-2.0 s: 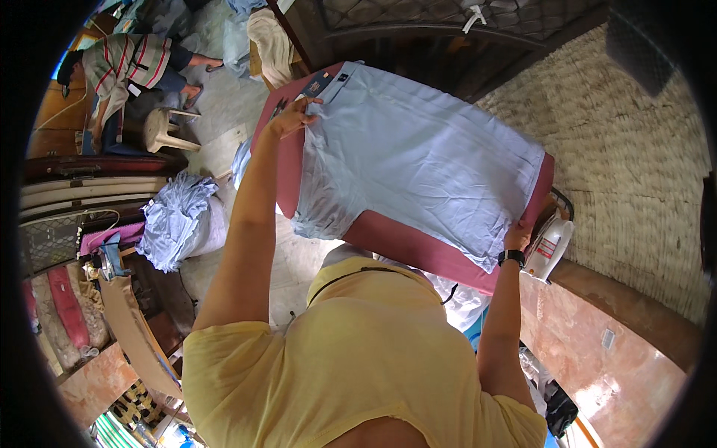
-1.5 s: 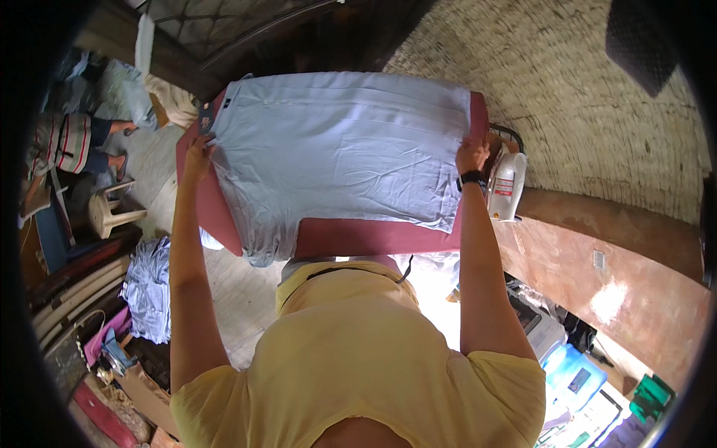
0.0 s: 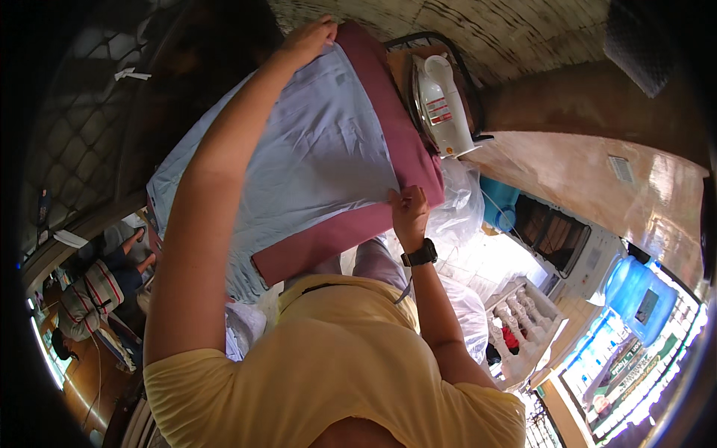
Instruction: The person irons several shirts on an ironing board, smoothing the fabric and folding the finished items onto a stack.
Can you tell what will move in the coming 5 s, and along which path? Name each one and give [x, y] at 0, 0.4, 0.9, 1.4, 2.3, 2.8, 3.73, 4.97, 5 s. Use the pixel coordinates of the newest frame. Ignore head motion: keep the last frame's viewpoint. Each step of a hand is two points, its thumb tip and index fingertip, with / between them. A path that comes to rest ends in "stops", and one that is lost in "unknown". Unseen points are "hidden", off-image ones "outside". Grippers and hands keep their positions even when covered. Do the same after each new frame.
light blue shirt: [300, 151] [308, 154] [259, 173] [249, 187] [249, 176] [261, 170] [259, 177] stops
white clothes iron: [441, 106] [441, 106] [441, 106] [441, 106] [441, 106] [441, 106] [441, 106] [368, 185] [382, 194]
left hand: [326, 41]/[328, 37] [335, 35]/[337, 29] [246, 235]/[235, 235] [219, 273]/[212, 280] [197, 226]/[192, 226] [244, 318]/[243, 328] [381, 225]/[374, 190] [308, 219]/[295, 203] [305, 218]/[290, 202]
right hand: [392, 192]/[402, 198] [401, 189]/[411, 194] [412, 181]/[419, 179] [412, 167]/[407, 157] [358, 181]/[352, 146] [406, 167]/[418, 157] [419, 156]/[433, 146] [368, 194]/[389, 172] [375, 196]/[394, 175]

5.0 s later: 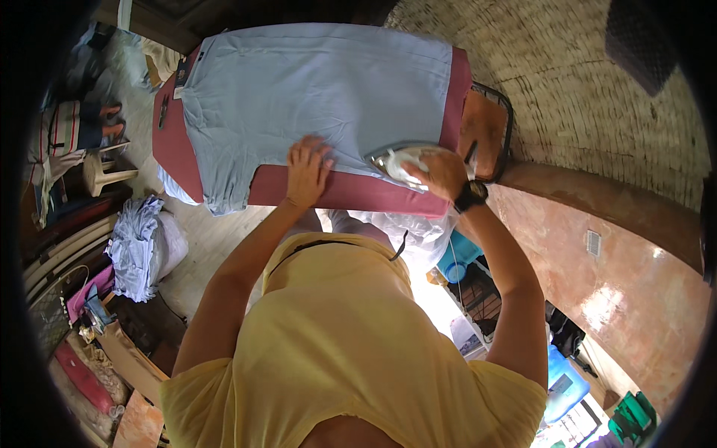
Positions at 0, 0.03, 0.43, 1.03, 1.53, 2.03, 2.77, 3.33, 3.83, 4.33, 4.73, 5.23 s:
light blue shirt: [316, 99] [316, 99] [316, 99] [316, 99] [297, 88] [292, 89] [294, 69] [281, 75] [288, 73] [283, 117] stops
white clothes iron: [408, 165] [415, 178] [427, 152] [398, 134] [310, 139] [300, 136] [236, 110] [227, 109] [222, 109] [219, 77] [215, 84] [211, 82]
left hand: [330, 164]/[328, 144] [327, 161]/[326, 140] [322, 157]/[320, 132] [289, 150]/[283, 131] [216, 164]/[199, 165] [215, 156]/[210, 154] [207, 92]/[194, 81] [181, 88]/[175, 73] [202, 91]/[198, 86] [203, 90]/[196, 89] stops
right hand: [406, 170]/[423, 168] [410, 175]/[425, 172] [433, 138]/[441, 147] [401, 117]/[414, 117] [307, 126]/[324, 129] [294, 140]/[313, 125] [228, 111]/[255, 100] [224, 113]/[251, 101] [219, 110]/[247, 100] [205, 72]/[235, 64] [203, 80]/[230, 69] [198, 83]/[222, 71]

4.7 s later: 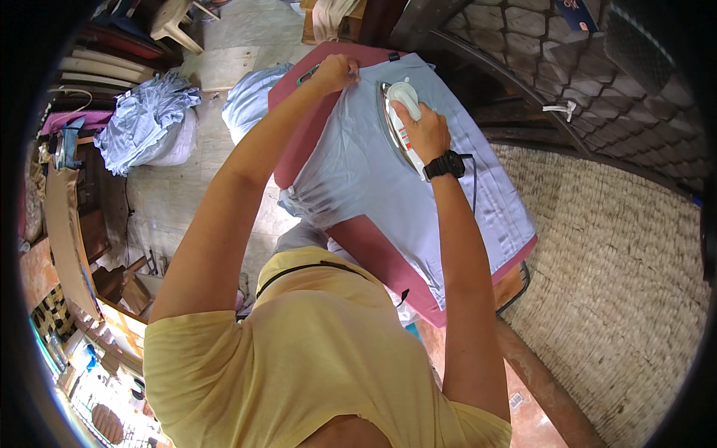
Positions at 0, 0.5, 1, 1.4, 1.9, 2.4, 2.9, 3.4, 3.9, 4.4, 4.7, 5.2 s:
white clothes iron: [402, 123] [399, 116] [387, 108] [384, 107] [381, 108] [373, 121] [362, 118] [392, 141] [392, 145] [375, 123] [371, 117] [354, 118]
left hand: [357, 82]/[353, 72] [357, 79]/[349, 67] [346, 96]/[336, 91] [343, 101]/[334, 93] [341, 111]/[329, 108] [334, 120]/[324, 123] [324, 135]/[319, 135] [326, 102]/[324, 107] [343, 90]/[337, 87] [336, 102]/[325, 99] [332, 112]/[320, 108] [324, 124]/[316, 117]
right hand: [395, 104]/[412, 113] [387, 99]/[405, 106] [375, 93]/[397, 100] [373, 94]/[394, 98] [367, 95]/[390, 99] [362, 112]/[382, 108] [351, 109]/[376, 106] [381, 124]/[398, 131] [382, 131]/[399, 136] [363, 109]/[388, 114] [356, 101]/[379, 106] [342, 108]/[366, 104]

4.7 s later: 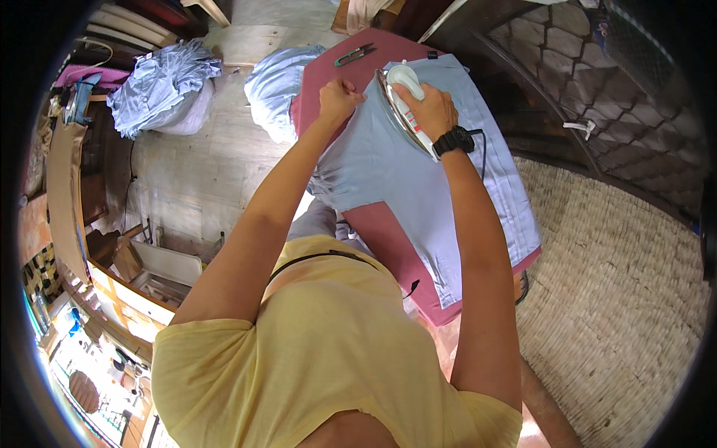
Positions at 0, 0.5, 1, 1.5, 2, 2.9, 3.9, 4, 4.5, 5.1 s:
light blue shirt: [412, 170] [411, 168] [410, 167] [447, 137] [413, 156] [417, 164] [408, 185] [406, 162] [401, 163] [411, 180]
white clothes iron: [406, 105] [388, 105] [388, 103] [423, 165] [438, 127] [425, 110] [422, 138] [431, 147] [429, 136] [418, 135]
left hand: [363, 97]/[352, 91] [353, 108]/[346, 99] [350, 110]/[342, 102] [377, 80]/[371, 74] [393, 67]/[383, 64] [391, 67]/[384, 65] [397, 69]/[399, 63] [413, 79]/[416, 75] [417, 79]/[420, 76] [353, 115]/[345, 111]
right hand: [396, 88]/[413, 97] [379, 92]/[400, 94] [380, 94]/[400, 98] [421, 157]/[435, 159] [433, 107]/[444, 119] [420, 93]/[432, 104] [418, 121]/[431, 131] [429, 129]/[437, 143] [433, 110]/[434, 127] [409, 122]/[420, 129]

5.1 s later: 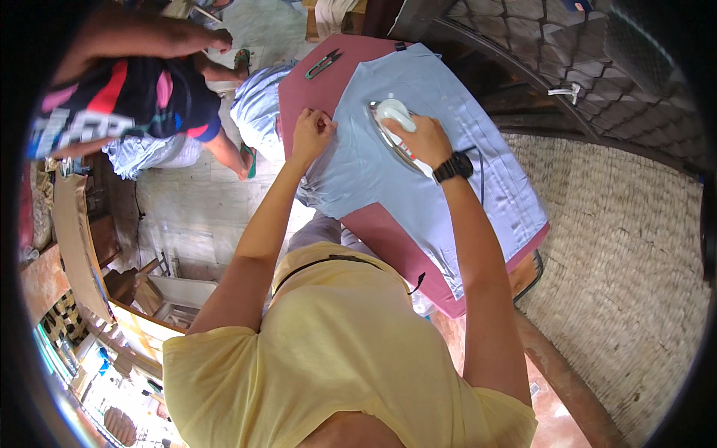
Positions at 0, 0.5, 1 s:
light blue shirt: [403, 177] [411, 196] [436, 160]
white clothes iron: [399, 132] [408, 160] [412, 211]
right hand: [386, 121]/[401, 126] [403, 151]/[413, 156] [420, 204]/[425, 214]

